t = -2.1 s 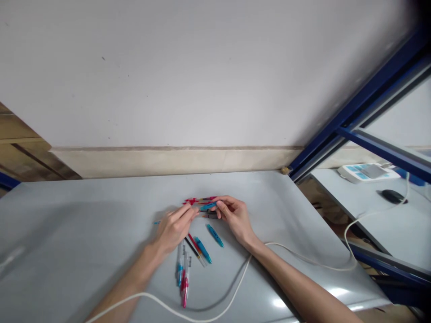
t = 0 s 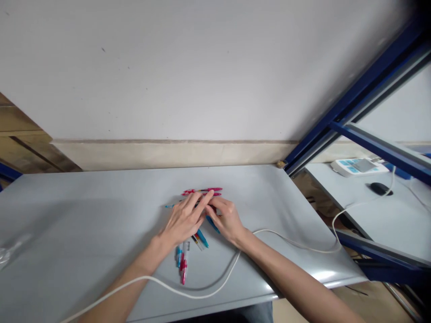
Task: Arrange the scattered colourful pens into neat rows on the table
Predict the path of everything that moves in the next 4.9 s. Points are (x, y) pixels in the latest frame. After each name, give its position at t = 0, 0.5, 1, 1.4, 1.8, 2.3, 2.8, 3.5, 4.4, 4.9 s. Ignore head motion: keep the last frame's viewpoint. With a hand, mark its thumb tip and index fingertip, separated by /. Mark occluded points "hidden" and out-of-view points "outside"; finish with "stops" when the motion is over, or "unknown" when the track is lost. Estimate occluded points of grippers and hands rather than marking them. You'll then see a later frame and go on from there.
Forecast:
clear pen barrel with blue clip: (175, 205) (186, 202) (186, 203) (187, 204) (189, 209) (186, 210) (188, 211) (188, 211) hidden hidden
blue pen grip section: (208, 199) (211, 200) (209, 200) (208, 202) (209, 206) stops
clear pen barrel with blue clip: (178, 255) (178, 255) (178, 255) (178, 255) (178, 255) (178, 255) (178, 254) (174, 199) (184, 217) (185, 217)
black ink refill: (192, 235) (192, 235) (192, 235) (192, 235) (192, 235) (192, 235) (188, 230) hidden (216, 197) (202, 207)
left hand: (202, 211)/(214, 192) (190, 199)/(194, 199) (196, 204)/(198, 201) (194, 203)/(197, 202) (196, 211)/(197, 212) (189, 203)/(191, 205) (178, 233)/(173, 241) (181, 194)/(179, 195) (196, 209)/(199, 206) (197, 211)/(200, 206)
right hand: (205, 205)/(202, 209) (217, 189)/(219, 208) (215, 190)/(217, 206) (212, 193)/(219, 208) (214, 212)/(216, 211) (206, 214)/(205, 214) (191, 239)/(194, 232) (196, 227)/(194, 226) (213, 196)/(213, 198) (210, 198)/(211, 197)

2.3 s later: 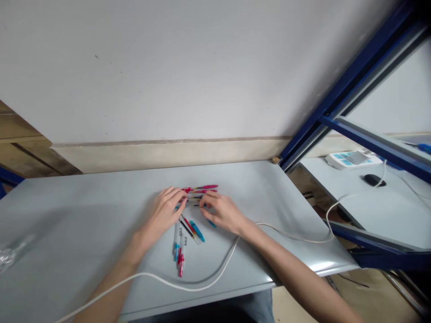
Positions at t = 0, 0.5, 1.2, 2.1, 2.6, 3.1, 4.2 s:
clear pen barrel with blue clip: (176, 243) (175, 249) (169, 196) (179, 214) (180, 214) (179, 212) (163, 197)
black ink refill: (187, 230) (184, 225) hidden (209, 193) (196, 202) (193, 205) hidden
left hand: (185, 200)/(187, 202) (175, 230)/(170, 237) (177, 191)/(175, 192) (191, 206)/(194, 203) (192, 207)/(195, 203) (190, 206)/(194, 204) (173, 192)/(176, 195)
right hand: (202, 210)/(201, 210) (188, 234)/(191, 228) (193, 223)/(191, 223) (206, 191)/(207, 194) (204, 194)/(205, 193) (201, 197)/(205, 203) (173, 227)/(173, 229)

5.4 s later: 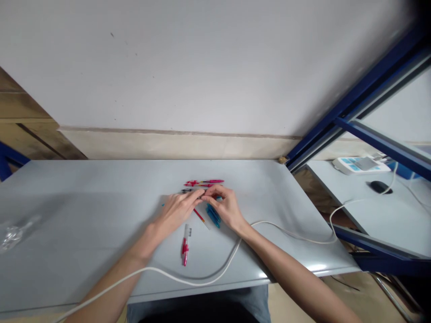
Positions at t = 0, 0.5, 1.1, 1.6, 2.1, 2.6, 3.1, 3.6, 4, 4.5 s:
clear pen barrel with blue clip: (178, 201) (175, 202) (178, 203) (180, 203) (186, 201) (193, 199) (190, 198) (190, 203) stops
blue pen grip section: (215, 214) (215, 214) (210, 198) (215, 195) (206, 203) (209, 194) stops
left hand: (199, 200)/(202, 196) (197, 196)/(200, 193) (199, 201)/(200, 203) (198, 200)/(199, 204) (201, 206)/(209, 189) (200, 197)/(204, 186) (197, 198)/(198, 199) stops
right hand: (202, 196)/(204, 197) (211, 204)/(217, 208) (214, 201)/(213, 200) (213, 195)/(209, 194) (204, 203)/(201, 202) (211, 189)/(209, 197) (211, 188)/(215, 202) (210, 190)/(211, 198) (210, 191)/(211, 197) (213, 189)/(211, 191)

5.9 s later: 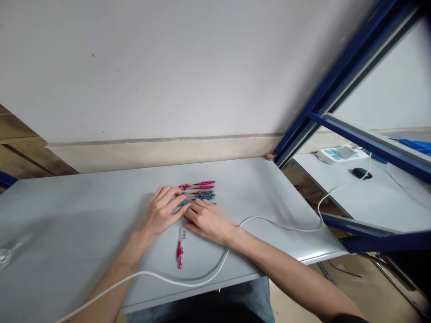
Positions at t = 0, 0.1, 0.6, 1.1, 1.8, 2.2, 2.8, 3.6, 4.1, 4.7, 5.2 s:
left hand: (186, 202)/(187, 199) (184, 203)/(182, 203) (192, 211)/(191, 217) (197, 217)/(193, 221) (162, 208)/(176, 228) (151, 206)/(170, 236) (164, 195)/(181, 217) (166, 198)/(165, 188) (164, 203)/(163, 196) (168, 196)/(166, 177) (172, 195)/(166, 187)
right hand: (185, 227)/(188, 217) (185, 225)/(189, 217) (185, 221)/(193, 220) (186, 221)/(193, 221) (200, 206)/(201, 216) (210, 205)/(203, 225) (208, 189)/(200, 206) (216, 197)/(215, 196) (209, 195)/(206, 186) (216, 198)/(213, 194) (213, 199)/(209, 183)

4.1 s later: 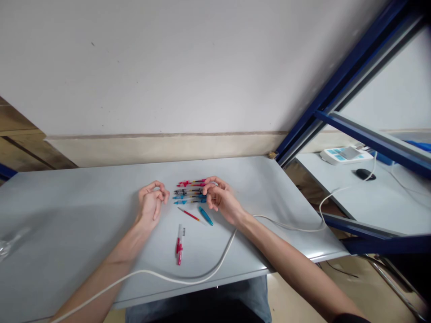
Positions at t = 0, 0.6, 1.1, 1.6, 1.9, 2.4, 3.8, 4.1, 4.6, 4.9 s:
red ink refill: (191, 215) (191, 215) (191, 215) (191, 215) (191, 215) (191, 215) (204, 189) (204, 188) (192, 192) (185, 187)
clear pen barrel with pink clip: (179, 245) (179, 245) (179, 245) (179, 245) (179, 245) (179, 245) (182, 205) (182, 206) (177, 201) (172, 197)
left hand: (164, 199)/(163, 192) (168, 192)/(166, 173) (172, 191)/(166, 183) (162, 200)/(162, 194) (168, 206)/(174, 205) (167, 231)/(170, 234) (189, 201)/(192, 200) (189, 202)/(192, 200) (188, 197)/(194, 196) (191, 201)/(193, 204)
right hand: (210, 192)/(207, 183) (217, 195)/(214, 192) (214, 197)/(210, 180) (225, 196)/(222, 190) (219, 197)/(217, 189) (215, 208)/(208, 207) (207, 181)/(206, 189) (208, 181)/(210, 186) (201, 187)/(201, 192) (196, 195)/(200, 201)

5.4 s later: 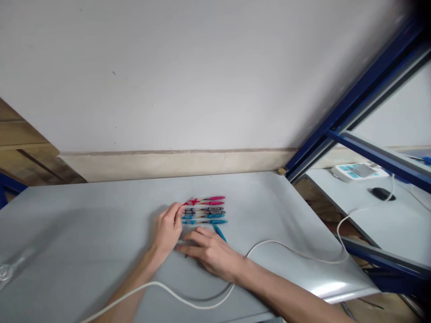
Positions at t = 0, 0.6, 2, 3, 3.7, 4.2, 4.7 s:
blue pen grip section: (220, 232) (220, 232) (220, 232) (220, 232) (220, 232) (215, 218) (212, 217)
red ink refill: (187, 204) (193, 212) (194, 216) stops
left hand: (182, 209)/(184, 215) (189, 213)/(192, 219) (190, 215)/(195, 220) stops
right hand: (193, 250)/(179, 252) (211, 219)/(207, 220) (213, 214)/(210, 217) (213, 213)/(210, 217) (213, 214)/(214, 218) (214, 220)/(216, 222) (213, 220)/(217, 220)

